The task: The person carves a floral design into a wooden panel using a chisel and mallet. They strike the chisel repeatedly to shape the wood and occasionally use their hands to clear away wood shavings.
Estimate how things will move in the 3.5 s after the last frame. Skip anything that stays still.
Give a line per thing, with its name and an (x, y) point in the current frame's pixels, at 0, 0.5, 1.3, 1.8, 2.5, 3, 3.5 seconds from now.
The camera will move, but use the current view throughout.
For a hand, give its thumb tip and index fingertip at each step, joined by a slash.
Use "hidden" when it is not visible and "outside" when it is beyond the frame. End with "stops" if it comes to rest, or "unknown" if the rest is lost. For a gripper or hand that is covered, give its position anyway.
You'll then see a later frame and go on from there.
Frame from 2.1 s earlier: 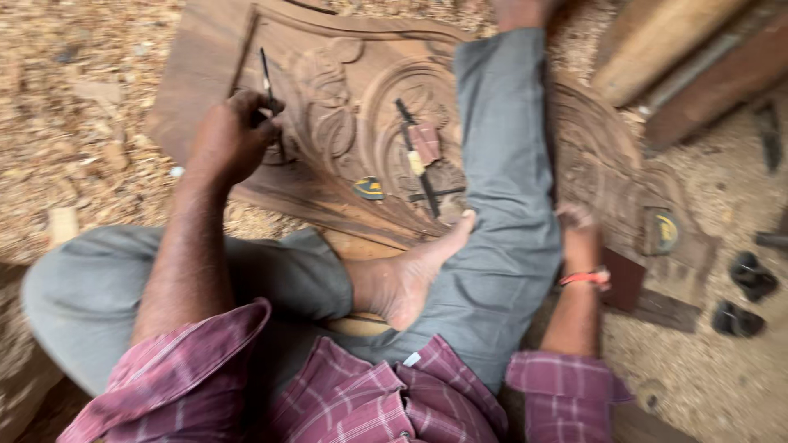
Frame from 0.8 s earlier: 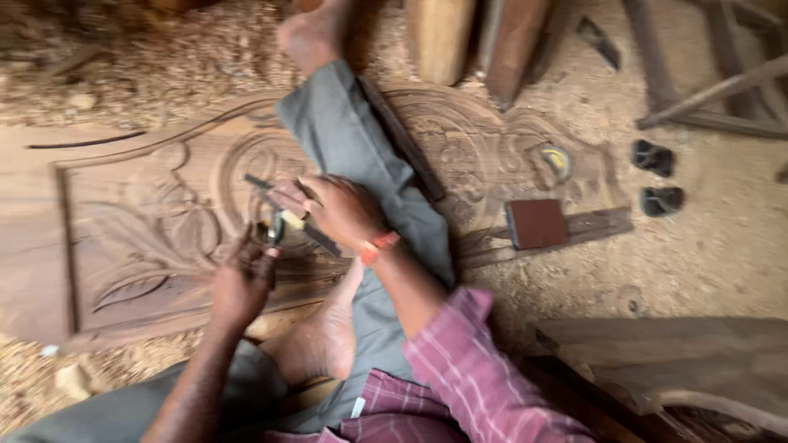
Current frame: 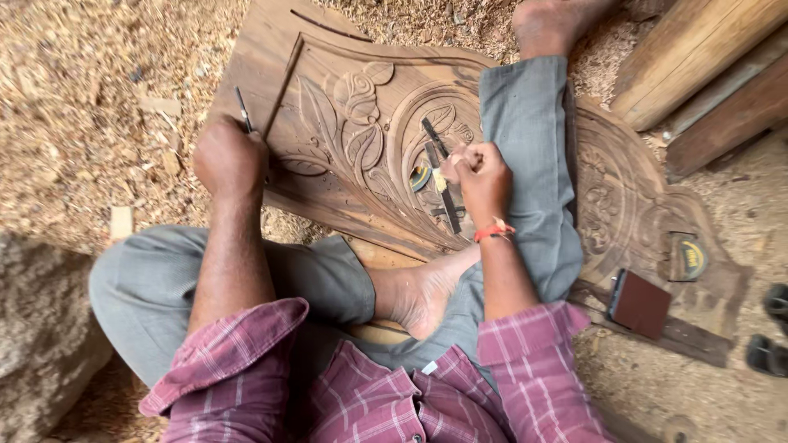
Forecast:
thin metal carving chisel: (252, 133) (237, 133) (232, 139) (233, 146) (234, 142) (232, 141) (228, 138)
folded reddish-brown sandpaper: (453, 166) (420, 218) (396, 178) (402, 129) (385, 173) (409, 205) (394, 209)
left hand: (245, 134)/(240, 135) (279, 141)/(258, 129) (296, 146)/(274, 135) (300, 155)/(280, 145) (297, 147)/(275, 139) (294, 148)/(271, 141) (284, 144)/(265, 138)
right hand: (458, 157)/(469, 152) (410, 211)/(414, 209) (380, 171)/(384, 172) (391, 118)/(391, 118) (369, 175)/(368, 170) (385, 204)/(393, 204) (364, 206)/(372, 200)

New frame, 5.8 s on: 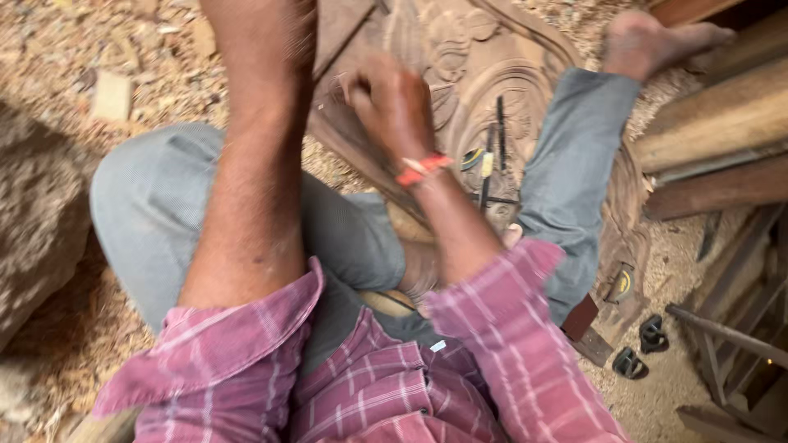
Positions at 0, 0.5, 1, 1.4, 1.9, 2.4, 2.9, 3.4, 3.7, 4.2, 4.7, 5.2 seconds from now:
folded reddish-brown sandpaper: (341, 89) (454, 121) (503, 113) (437, 121) (416, 79) (405, 40) (392, 57) (376, 76) (365, 89) (496, 73) (443, 118) (505, 116)
right hand: (360, 82)/(359, 78) (466, 121)/(463, 116) (520, 116)/(519, 112) (438, 118)/(448, 118) (414, 65)/(424, 68) (414, 13)/(411, 21) outside (365, 80)/(365, 80) (389, 110)/(372, 92) (510, 86)/(496, 76) (459, 126)/(442, 122) (505, 117)/(510, 114)

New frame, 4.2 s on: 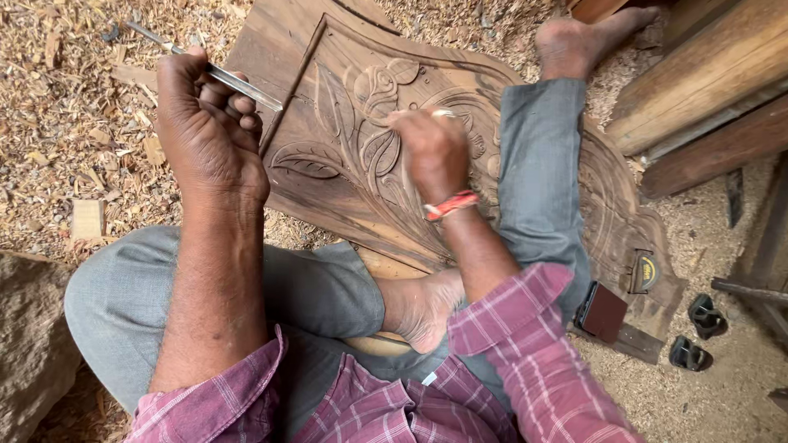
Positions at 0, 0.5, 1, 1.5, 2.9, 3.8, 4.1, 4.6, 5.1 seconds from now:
thin metal carving chisel: (206, 66) (220, 70) (213, 85) (233, 67) (286, 90) (328, 114) (329, 111) (327, 96) (297, 63)
folded reddish-brown sandpaper: (392, 119) (367, 168) (425, 146) (501, 15) (329, 88) (390, 192) (410, 222) (439, 266) (323, 184)
left hand: (190, 53)/(203, 68) (193, 53)/(214, 66) (175, 58)/(193, 65) (209, 42)/(228, 52) (288, 93)/(272, 86) (327, 117)/(315, 104) (336, 115)/(315, 100) (333, 102)/(314, 90) (310, 76)/(291, 65)
right hand: (408, 125)/(394, 122) (383, 169)/(368, 171) (424, 147)/(429, 143) (506, 12)/(506, 13) (347, 96)/(332, 86) (401, 196)/(400, 192) (422, 246)/(419, 244) (446, 270)/(438, 268) (333, 190)/(334, 183)

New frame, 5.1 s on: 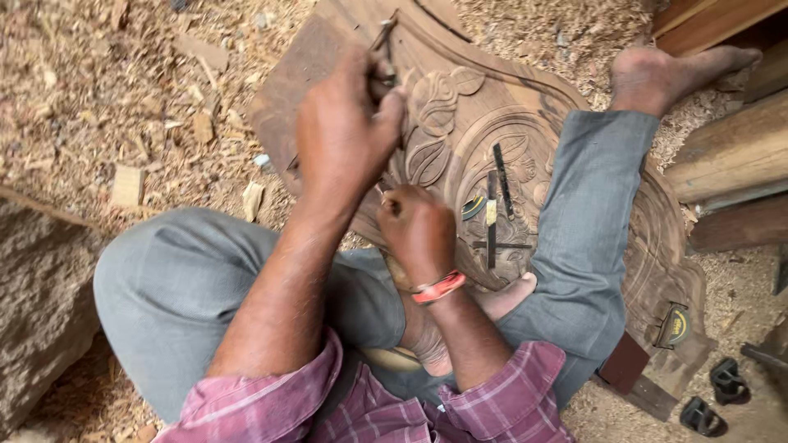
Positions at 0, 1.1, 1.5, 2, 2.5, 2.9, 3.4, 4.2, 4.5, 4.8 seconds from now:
thin metal carving chisel: (387, 76) (361, 61) (338, 35) (373, 47) (389, 58) (427, 70) (423, 109) (391, 146) (383, 145) (385, 151)
folded reddish-brown sandpaper: (382, 194) (393, 108) (397, 75) (356, 175) (406, 164) (386, 205) (424, 182) (472, 151) (446, 226) (468, 199)
left hand: (398, 92)/(380, 78) (354, 39)/(334, 44) (340, 20)/(322, 17) (364, 27)/(344, 22) (392, 57)/(372, 49) (426, 78)/(407, 68) (423, 115)/(410, 96) (394, 143)/(381, 124) (383, 141)/(366, 123) (398, 175)/(390, 162)
right hand: (391, 201)/(393, 195) (344, 187)/(345, 178) (404, 76)/(406, 66) (364, 179)/(361, 177) (406, 160)/(411, 160) (400, 213)/(397, 210) (448, 193)/(442, 197) (478, 165)/(462, 151) (461, 230)/(457, 221) (474, 213)/(466, 211)

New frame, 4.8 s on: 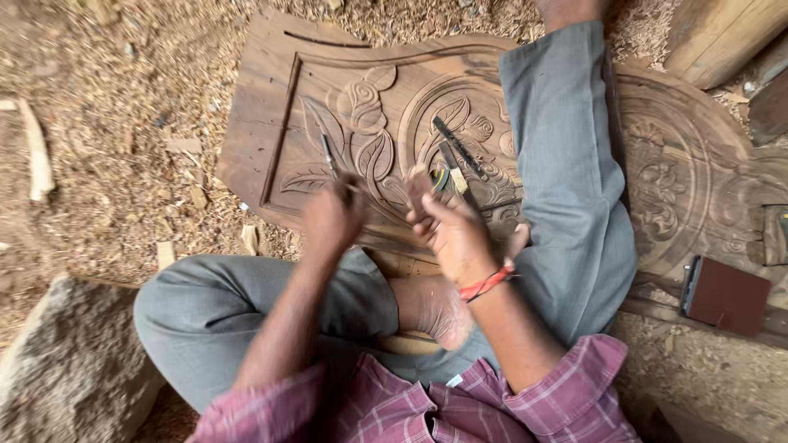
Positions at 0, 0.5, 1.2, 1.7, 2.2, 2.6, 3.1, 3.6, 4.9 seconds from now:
thin metal carving chisel: (336, 176) (338, 165) (345, 150) hidden hidden hidden hidden (359, 233) (359, 233)
folded reddish-brown sandpaper: (420, 187) (348, 170) (356, 167) (360, 170) (365, 164) (380, 174) (364, 187) (317, 183) (313, 195)
small torn piece of sandpaper: hidden (420, 179) (440, 177) (445, 175) (443, 168) (440, 169) (443, 157) (437, 175) (427, 202)
left hand: (359, 191)/(354, 183) (353, 166)/(342, 164) (358, 176)/(344, 176) (366, 168)/(344, 172) (371, 155)/(351, 152) (387, 167)/(365, 157) (382, 188)/(359, 177) (326, 194)/(303, 172) (357, 200)/(356, 176)
right hand: (429, 197)/(425, 198) (420, 179)/(417, 169) (445, 180)/(441, 170) (450, 180)/(446, 176) (447, 169)/(444, 164) (444, 171)/(441, 166) (448, 166)/(446, 161) (437, 180)/(439, 178) (421, 210)/(436, 215)

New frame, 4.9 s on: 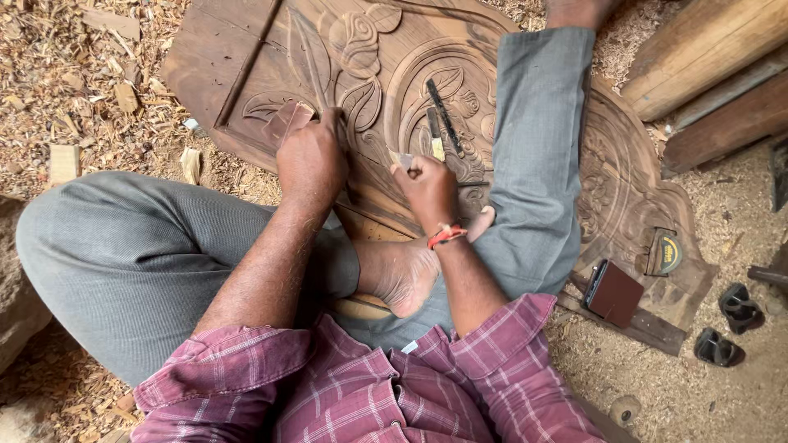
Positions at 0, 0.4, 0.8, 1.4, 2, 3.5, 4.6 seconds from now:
small torn piece of sandpaper: (401, 161) (384, 163) (386, 156) (388, 169) (385, 147) (386, 147) (388, 156)
right hand: (394, 167)/(407, 176) (382, 165)/(391, 166) (385, 164)/(388, 156) (387, 170)/(387, 162) (385, 154)/(386, 146) (387, 156)/(388, 146) (385, 160)/(388, 151)

